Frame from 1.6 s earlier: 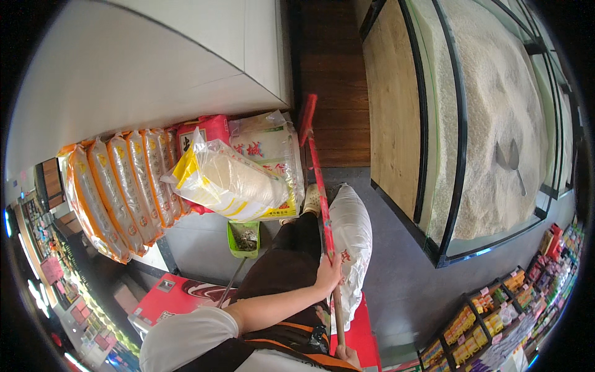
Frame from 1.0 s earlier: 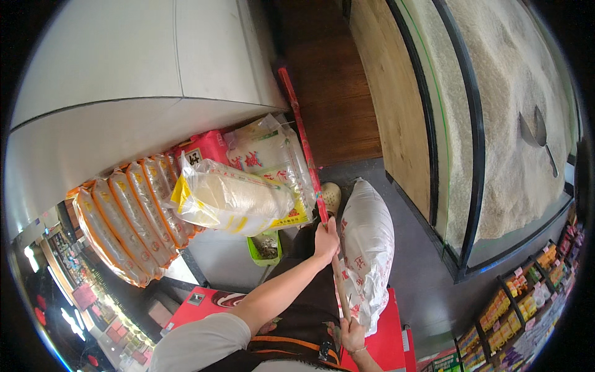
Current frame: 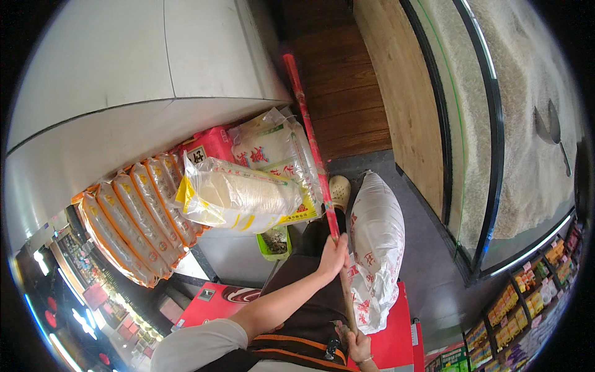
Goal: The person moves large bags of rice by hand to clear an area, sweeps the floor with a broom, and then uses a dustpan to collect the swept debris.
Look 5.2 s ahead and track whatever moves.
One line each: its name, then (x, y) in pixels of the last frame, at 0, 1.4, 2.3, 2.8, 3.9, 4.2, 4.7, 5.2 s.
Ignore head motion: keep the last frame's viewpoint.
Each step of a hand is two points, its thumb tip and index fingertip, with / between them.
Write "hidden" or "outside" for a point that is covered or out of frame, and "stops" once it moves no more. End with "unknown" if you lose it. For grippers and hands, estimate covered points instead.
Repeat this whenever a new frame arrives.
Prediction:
red broom with wooden handle: (322, 177) (362, 157) (365, 154) (366, 153) (366, 152) (365, 152) (355, 164) (348, 177)
clear rice bag with green and red print: (276, 153) (288, 156) (284, 158) (287, 160) (298, 167) stops
left hand: (344, 234)/(344, 244) (310, 135)/(299, 132) (284, 124)/(277, 134) (287, 124)/(282, 120) (320, 146)/(316, 150) (321, 146)/(316, 151) (313, 143)/(309, 144) (310, 148)/(303, 150)
right hand: (350, 334)/(351, 336) (366, 298)/(367, 298) (363, 284)/(366, 284) (367, 290)/(371, 287) (372, 289)/(372, 294) (372, 289)/(370, 294) (375, 302)/(375, 310) (414, 312)/(418, 316)

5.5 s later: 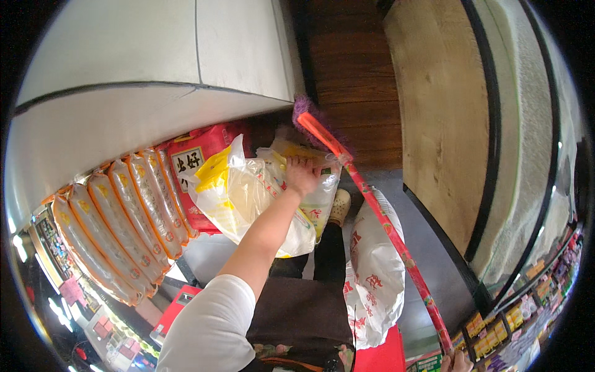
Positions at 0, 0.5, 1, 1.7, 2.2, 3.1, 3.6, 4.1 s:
red broom with wooden handle: (379, 214) (359, 230) (359, 222) (367, 153) (366, 199) (371, 201) (371, 153) (360, 129)
clear rice bag with green and red print: (314, 188) (315, 187) (290, 177) stops
left hand: (319, 167)/(310, 160) (320, 173)/(312, 157) (314, 167)/(321, 175) (323, 126)/(328, 127) (328, 157)/(333, 161) (338, 154)/(340, 160) (342, 155)/(343, 154) (318, 115)/(314, 118)
right hand: (448, 355)/(453, 351) (441, 333)/(448, 337) (401, 272)/(412, 266) (435, 200)/(440, 195) (449, 277)/(454, 266) (438, 275)/(443, 266) (452, 182)/(479, 194) (425, 161)/(450, 152)

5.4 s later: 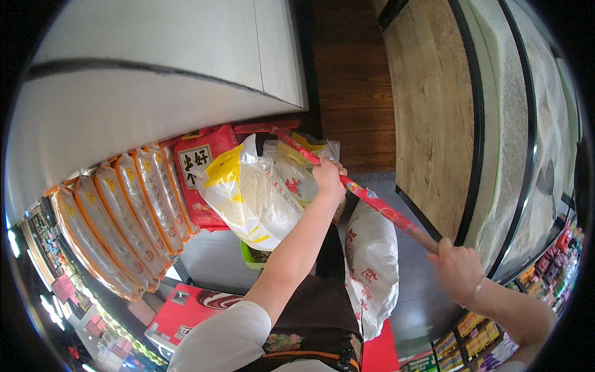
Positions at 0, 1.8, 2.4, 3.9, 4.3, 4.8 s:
red broom with wooden handle: (367, 196) (366, 191) (373, 170) (371, 89) (390, 259) (355, 271)
left hand: (325, 155)/(329, 160) (332, 154)/(332, 154) (334, 142)/(329, 143) (323, 83)/(324, 86) (365, 162)/(369, 177) (346, 213)/(352, 218)
right hand: (433, 254)/(446, 252) (408, 241)/(420, 248) (422, 218)/(438, 224) unknown

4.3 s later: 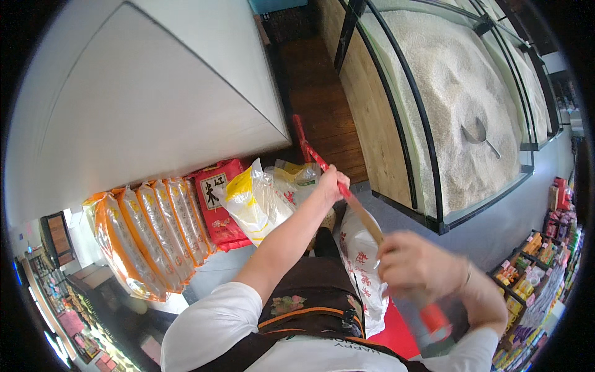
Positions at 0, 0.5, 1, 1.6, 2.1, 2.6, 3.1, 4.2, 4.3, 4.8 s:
red broom with wooden handle: (346, 193) (340, 233) (315, 192) (320, 196) (310, 172) (314, 178) (310, 160) (336, 205) (335, 198) (332, 114)
left hand: (334, 162)/(337, 170) (331, 204)/(336, 208) (316, 201)/(323, 204) (320, 204)/(326, 208) (306, 165)/(310, 169) (320, 197)/(322, 203) (323, 193)/(322, 195) (352, 250)/(344, 239) (348, 233)/(337, 221) (299, 241)/(299, 241)
right hand: (393, 289)/(396, 278) (374, 324)/(371, 310) (338, 302)/(343, 288) (345, 300)/(349, 286) (328, 264)/(334, 251) (333, 272)/(338, 258) (329, 255)/(333, 239) (358, 302)/(345, 297) (352, 286)/(342, 284) (361, 176)/(351, 178)

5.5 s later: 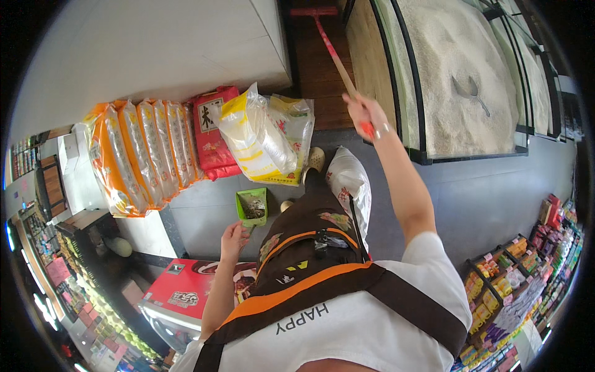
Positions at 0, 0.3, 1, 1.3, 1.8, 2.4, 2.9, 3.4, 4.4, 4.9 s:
red broom with wooden handle: (332, 51) (335, 193) (313, 314) (334, 311) (388, 315) (418, 288) (422, 262) (449, 195) (441, 171) (441, 171)
white woven rice sack with red print: (349, 186) (349, 186) (349, 186) (349, 186) (349, 186) (349, 186) (349, 186) (347, 197) (342, 197) (329, 190)
left hand: (240, 228)/(243, 226) (243, 262)/(249, 261) (247, 276)/(249, 273) (253, 273)/(257, 275) (260, 239)/(263, 235) (313, 227)/(314, 228) (335, 218)/(334, 213) (361, 225)/(364, 221) (367, 199)/(365, 179) (340, 195)/(330, 178)
right hand: (358, 96)/(346, 98) (361, 239)/(347, 238) (354, 347)/(351, 348) (384, 349)/(379, 354) (417, 338)/(411, 340) (436, 319)/(433, 322) (439, 300)/(432, 298) (490, 175)/(483, 183) (385, 221)/(380, 227) (352, 231)/(355, 247)

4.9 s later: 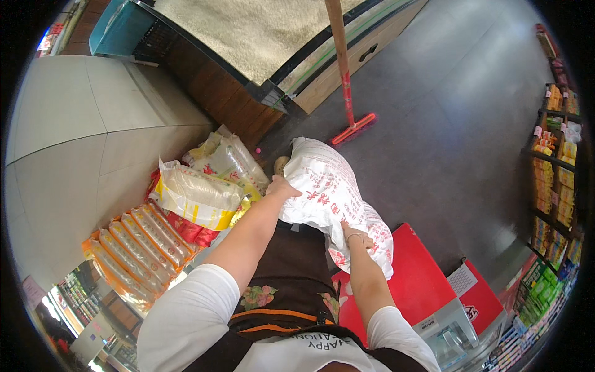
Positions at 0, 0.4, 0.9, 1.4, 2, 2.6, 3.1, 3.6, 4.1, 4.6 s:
white woven rice sack with red print: (321, 186) (321, 185) (322, 185) (324, 190) (323, 185) (324, 186) (308, 186) (305, 189) (309, 186) (314, 187)
left hand: (298, 195)/(279, 184) (297, 198)/(291, 197) (303, 194)/(292, 195) (303, 192)/(294, 195) (299, 186)/(288, 187) (293, 182)/(283, 189) (274, 179)/(265, 186) (273, 183)/(264, 191) (278, 182)/(269, 192) (261, 174)/(262, 184)
right hand: (344, 222)/(365, 236) (341, 232)/(360, 239) (338, 241)/(347, 241) (316, 246)/(343, 234) (354, 227)/(354, 225) (340, 230)/(344, 227) (319, 237)/(325, 226) (342, 220)/(355, 219) (326, 223)/(324, 229) (333, 232)/(328, 234)

